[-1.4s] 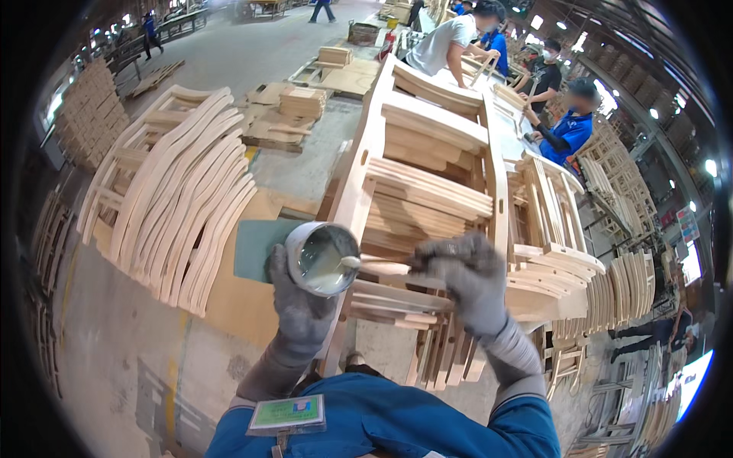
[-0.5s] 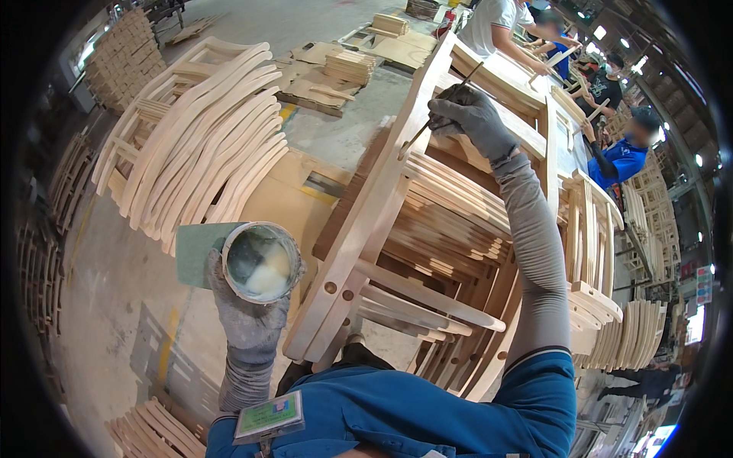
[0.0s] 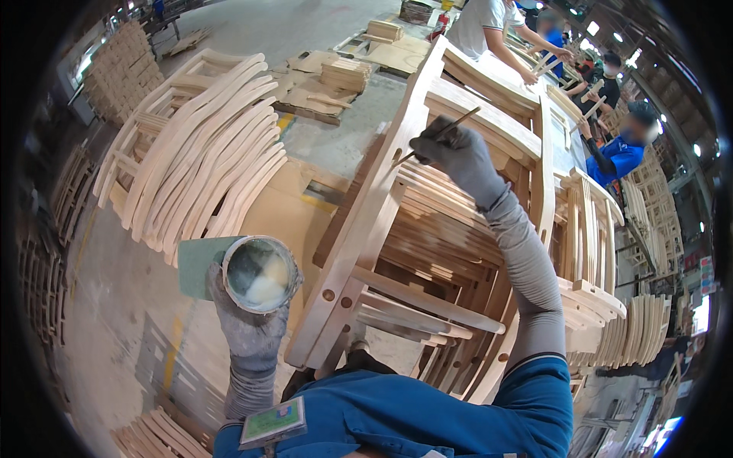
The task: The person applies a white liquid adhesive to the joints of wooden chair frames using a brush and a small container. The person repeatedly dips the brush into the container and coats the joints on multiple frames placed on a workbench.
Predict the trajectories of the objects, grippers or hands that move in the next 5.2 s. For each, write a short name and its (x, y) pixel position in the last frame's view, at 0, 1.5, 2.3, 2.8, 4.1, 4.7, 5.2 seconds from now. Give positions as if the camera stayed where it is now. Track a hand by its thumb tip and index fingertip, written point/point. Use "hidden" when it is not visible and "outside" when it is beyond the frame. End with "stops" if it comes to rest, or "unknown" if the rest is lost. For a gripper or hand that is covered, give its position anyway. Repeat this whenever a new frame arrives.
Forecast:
white glue cup with green base sheet: (257, 274) (242, 297) (306, 311) (333, 330) (361, 286) (316, 275) (309, 277)
thin wooden glue brush: (435, 137) (431, 125) (461, 305) (437, 393) (593, 256) (564, 212) (569, 209)
left hand: (219, 279)/(238, 251) (199, 296)/(227, 272) (279, 323)/(298, 279) (268, 315)/(333, 295) (357, 312)/(322, 254) (299, 297)/(274, 252) (304, 301)/(267, 262)
right hand: (416, 145)/(418, 144) (414, 130)/(420, 134) (453, 311)/(467, 298) (406, 392)/(420, 377) (602, 256)/(602, 253) (555, 207)/(563, 208) (555, 211)/(563, 212)

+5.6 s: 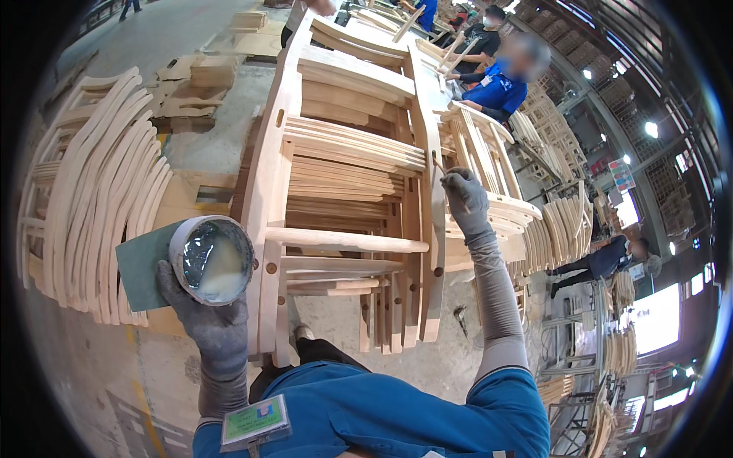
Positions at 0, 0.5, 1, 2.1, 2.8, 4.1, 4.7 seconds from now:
white glue cup with green base sheet: (208, 260) (168, 308) (122, 352) (445, 402) (526, 289) (533, 194) (524, 189)
thin wooden glue brush: (448, 176) (474, 241) (458, 303) hidden (539, 395) (554, 209) (549, 216)
left hand: (232, 288)/(167, 259) (150, 334)/(142, 292) (128, 374)/(103, 342) (427, 417)/(439, 388) (517, 286)/(526, 273) (533, 193)/(525, 183) (520, 182)/(517, 180)
right hand: (446, 182)/(446, 180) (471, 247)/(469, 236) (453, 297)/(455, 288) (543, 404)/(544, 399) (543, 390)/(544, 387) (547, 211)/(551, 205) (549, 218)/(551, 214)

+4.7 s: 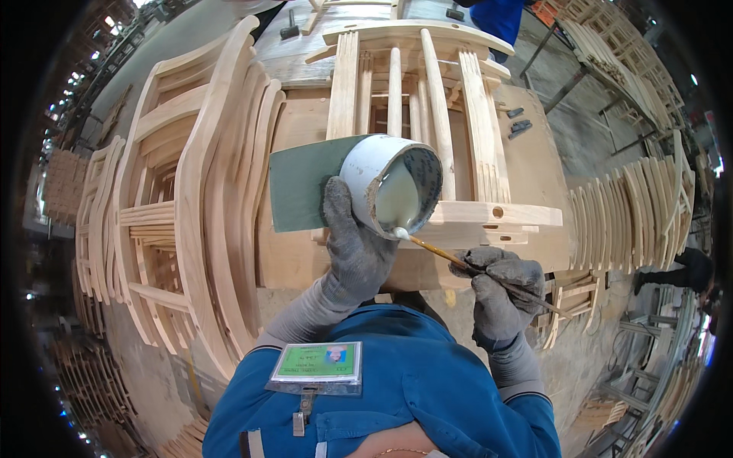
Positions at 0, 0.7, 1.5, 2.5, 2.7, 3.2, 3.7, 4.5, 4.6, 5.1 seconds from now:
white glue cup with green base sheet: (387, 187) (323, 183) (307, 183) (307, 172) (317, 172) (314, 146) (249, 127) (242, 124) (247, 123) (237, 125)
thin wooden glue brush: (481, 273) (545, 186) (541, 187) (421, 272) (426, 249) (432, 115) outside (460, 1) (457, 7) outside
left hand: (317, 188)/(370, 162) (269, 183)/(301, 153) (255, 190)/(286, 157) (257, 190)/(298, 147) (253, 186)/(302, 146) (276, 159)/(293, 130) (212, 138)/(237, 108) (207, 138)/(231, 110) (209, 135)/(235, 108) (198, 141)/(226, 110)
right hand: (478, 281)/(495, 267) (526, 192)/(528, 194) (518, 190)/(526, 193) (398, 280)/(406, 272) (421, 275)/(428, 264) (457, 105)/(457, 98) outside/(466, 0) (448, 4)/outside (451, 4)/outside outside

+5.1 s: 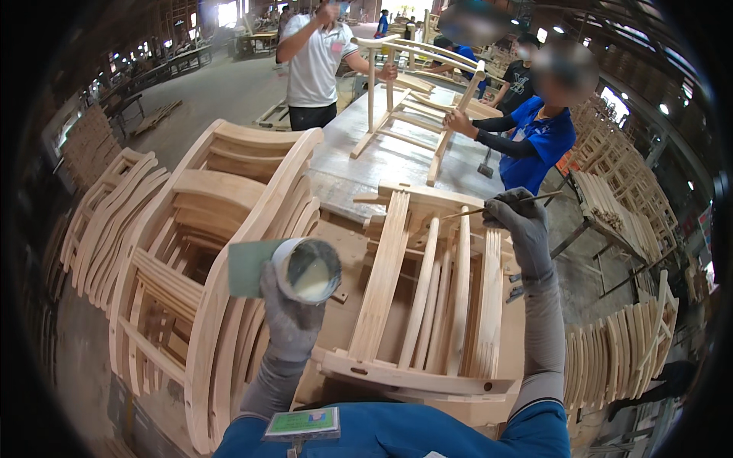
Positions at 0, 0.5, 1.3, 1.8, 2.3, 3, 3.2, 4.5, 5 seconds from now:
white glue cup with green base sheet: (304, 270) (339, 301) (349, 281) (334, 257) (321, 258) (318, 258) (318, 259) (337, 326) (312, 332)
thin wooden glue brush: (502, 205) (453, 308) (416, 268) (423, 214) (441, 167) (429, 155) (410, 158) (410, 321) (420, 371)
left hand: (263, 268)/(295, 248) (292, 291)/(329, 274) (314, 265)/(351, 256) (300, 248)/(328, 240) (289, 251)/(315, 243) (286, 251)/(311, 243) (286, 255)/(310, 246) (296, 308)/(337, 302) (282, 334)/(299, 312)
right hand: (496, 206)/(495, 203) (444, 313)/(452, 298) (439, 260)/(428, 260) (434, 193)/(423, 199) (436, 156)/(439, 163) (414, 155)/(424, 156) (400, 154)/(408, 157) (432, 317)/(419, 313) (434, 366)/(434, 363)

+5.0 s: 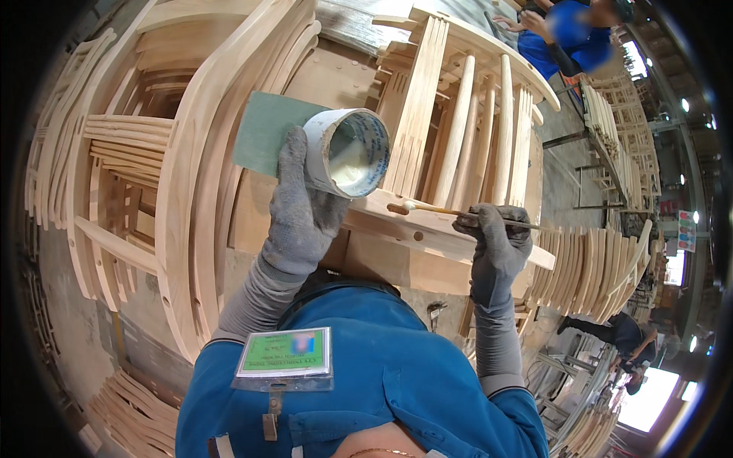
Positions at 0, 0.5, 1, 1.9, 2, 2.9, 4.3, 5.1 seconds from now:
white glue cup with green base sheet: (344, 152) (338, 159) (343, 162) (326, 234) (324, 263) (302, 386) (261, 407) (115, 357)
thin wooden glue brush: (472, 216) (464, 218) (456, 207) (578, 314) (557, 330) (476, 412) (442, 420) (280, 441)
left hand: (300, 156)/(321, 126) (287, 141)/(329, 130) (293, 147)/(331, 141) (267, 220)/(320, 198) (268, 248)/(322, 230) (263, 383)/(300, 368) (218, 397)/(261, 392) (92, 348)/(109, 341)
right hand: (492, 211)/(489, 209) (445, 214)/(453, 208) (419, 203)/(438, 209) (579, 296)/(584, 297) (561, 325)/(562, 323) (480, 412)/(481, 407) (440, 417)/(443, 411) (281, 443)/(284, 440)

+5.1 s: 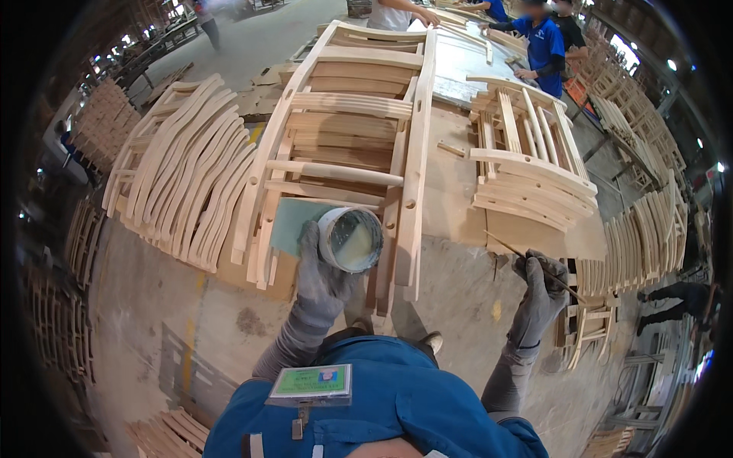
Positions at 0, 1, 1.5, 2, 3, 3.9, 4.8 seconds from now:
white glue cup with green base sheet: (346, 238) (358, 232) (362, 226) (340, 219) (308, 221) (336, 208) (210, 200)
thin wooden glue brush: (534, 266) (428, 271) (427, 280) (439, 234) (435, 187) (414, 202) (260, 183)
left hand: (308, 229)/(348, 218) (324, 223)/(349, 212) (320, 213)/(354, 206) (307, 212)/(332, 203) (273, 216)/(298, 206) (295, 204)/(324, 189) (189, 211)/(204, 193)
right hand: (536, 263)/(538, 258) (412, 276)/(421, 268) (422, 289)/(438, 279) (441, 242)/(448, 234) (415, 188)/(428, 195) (403, 210)/(411, 198) (264, 180)/(273, 170)

